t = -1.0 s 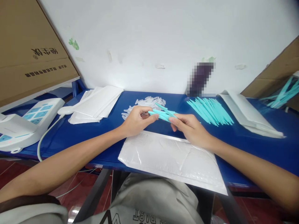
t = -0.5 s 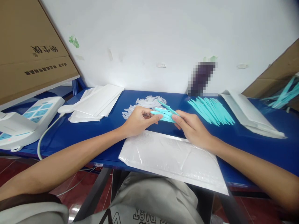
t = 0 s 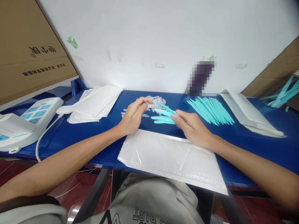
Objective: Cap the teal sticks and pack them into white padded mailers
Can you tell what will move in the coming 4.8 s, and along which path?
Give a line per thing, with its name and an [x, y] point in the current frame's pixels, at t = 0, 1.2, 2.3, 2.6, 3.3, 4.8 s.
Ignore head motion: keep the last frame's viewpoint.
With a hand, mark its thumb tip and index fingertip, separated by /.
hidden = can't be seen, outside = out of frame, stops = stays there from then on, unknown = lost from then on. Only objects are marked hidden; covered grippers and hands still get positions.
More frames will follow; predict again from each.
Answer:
left hand: [146, 104]/[153, 105] [158, 112]/[158, 112] [160, 114]/[161, 112] [153, 111]/[159, 105] [144, 100]/[148, 104] [158, 112]/[155, 114]
right hand: [172, 115]/[181, 125] [174, 116]/[183, 126] [172, 119]/[182, 128] [172, 118]/[181, 126] [178, 112]/[180, 116] [175, 114]/[179, 116]

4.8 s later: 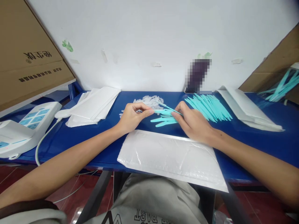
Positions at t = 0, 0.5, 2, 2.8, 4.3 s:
bunch of teal sticks: [167, 117] [169, 114] [169, 112] [169, 111] [172, 109]
left hand: [156, 112]/[153, 114] [145, 117]/[146, 115] [149, 107]/[147, 104] [150, 107]/[149, 105] [150, 123]/[151, 124]
right hand: [173, 113]/[177, 115] [176, 113]/[182, 119] [175, 111]/[178, 114] [175, 110]/[178, 114] [178, 109]/[177, 111]

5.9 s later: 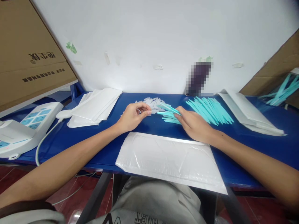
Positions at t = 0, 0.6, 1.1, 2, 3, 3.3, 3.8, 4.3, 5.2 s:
bunch of teal sticks: [171, 114] [170, 115] [170, 115] [161, 121] [170, 129] [167, 128] stops
left hand: [152, 112]/[151, 112] [153, 113]/[153, 113] [154, 113]/[154, 113] [154, 105]/[163, 97] [157, 123]/[161, 124] [153, 112]/[157, 112] [142, 108]/[135, 116] [143, 112]/[142, 114] [145, 115]/[147, 113]
right hand: [176, 116]/[178, 119] [175, 117]/[178, 120] [175, 116]/[178, 119] [166, 124]/[168, 127] [173, 136]/[169, 126] [178, 120]/[176, 120] [179, 121]/[180, 116] [178, 123]/[181, 119] [179, 120]/[187, 124]

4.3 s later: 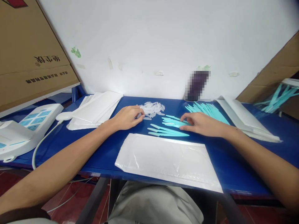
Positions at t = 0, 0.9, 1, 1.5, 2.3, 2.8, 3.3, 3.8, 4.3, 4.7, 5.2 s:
bunch of teal sticks: [176, 121] [175, 120] [175, 116] [175, 111] [187, 100] [185, 101] [184, 101] [181, 104] [175, 110] stops
white padded mailer: [167, 160] [167, 160] [167, 160] [167, 160] [167, 160] [167, 160] [167, 160] [167, 160] [167, 160] [168, 161] [172, 163]
single teal stick: hidden hidden hidden hidden [172, 108] [173, 111] [171, 111] [172, 125] [170, 130] [170, 130] hidden
small clear cap: hidden hidden hidden [150, 122] [152, 112] [152, 109] [154, 110] [157, 123] hidden hidden hidden
left hand: [143, 116]/[143, 117] [146, 119]/[147, 117] [145, 120]/[148, 117] [148, 121]/[148, 123] [154, 112]/[147, 112] [154, 113]/[150, 109] [153, 114]/[152, 110] [156, 125]/[156, 124] [148, 120]/[154, 116] [150, 120]/[152, 120] [150, 118]/[149, 120]
right hand: [178, 127]/[181, 124] [180, 125]/[187, 129] [179, 123]/[187, 126] [178, 117]/[182, 120] [186, 109]/[181, 108] [183, 109]/[182, 111] [184, 109]/[185, 112] [182, 111]/[186, 116] [178, 115]/[184, 121] [176, 118]/[182, 121] [179, 116]/[183, 121]

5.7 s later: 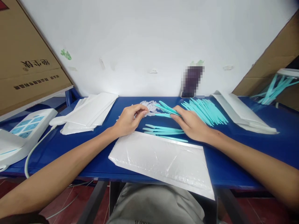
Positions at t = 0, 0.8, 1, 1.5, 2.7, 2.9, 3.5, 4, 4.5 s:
bunch of teal sticks: [168, 110] [168, 107] [167, 110] [166, 113] [165, 112] [164, 114] [162, 115] [161, 118] [163, 115]
left hand: [147, 111]/[148, 114] [144, 113]/[147, 111] [142, 118]/[147, 114] [145, 121]/[145, 122] [142, 109]/[147, 104] [146, 111]/[145, 106] [146, 110]/[146, 105] [151, 116]/[152, 115] [144, 111]/[148, 108]
right hand: [171, 116]/[175, 119] [172, 114]/[175, 118] [173, 115]/[175, 118] [170, 116]/[172, 121] [172, 115]/[171, 119] [171, 117]/[167, 116] [169, 118]/[170, 122] [167, 121]/[170, 125] [170, 117]/[171, 118]

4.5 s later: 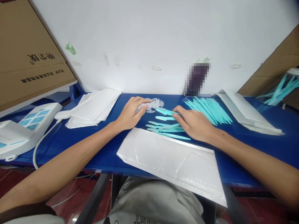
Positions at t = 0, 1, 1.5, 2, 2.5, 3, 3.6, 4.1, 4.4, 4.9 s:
bunch of teal sticks: [166, 113] [168, 110] [168, 111] [167, 111] [167, 111] [169, 107] [166, 111] [174, 104] [172, 104] [171, 106]
left hand: [147, 108]/[152, 105] [145, 117]/[146, 119] [147, 111]/[149, 113] [152, 110]/[152, 109] [153, 110]/[149, 108] [153, 109]/[149, 108] [156, 113]/[150, 103] [146, 105]/[147, 105] [145, 116]/[144, 117] [143, 103]/[147, 98]
right hand: [174, 115]/[174, 116] [175, 113]/[179, 119] [174, 113]/[177, 118] [174, 114]/[176, 118] [174, 114]/[175, 118] [176, 111]/[176, 115] [173, 114]/[172, 117] [177, 109]/[178, 113] [178, 110]/[179, 112] [177, 112]/[178, 113]

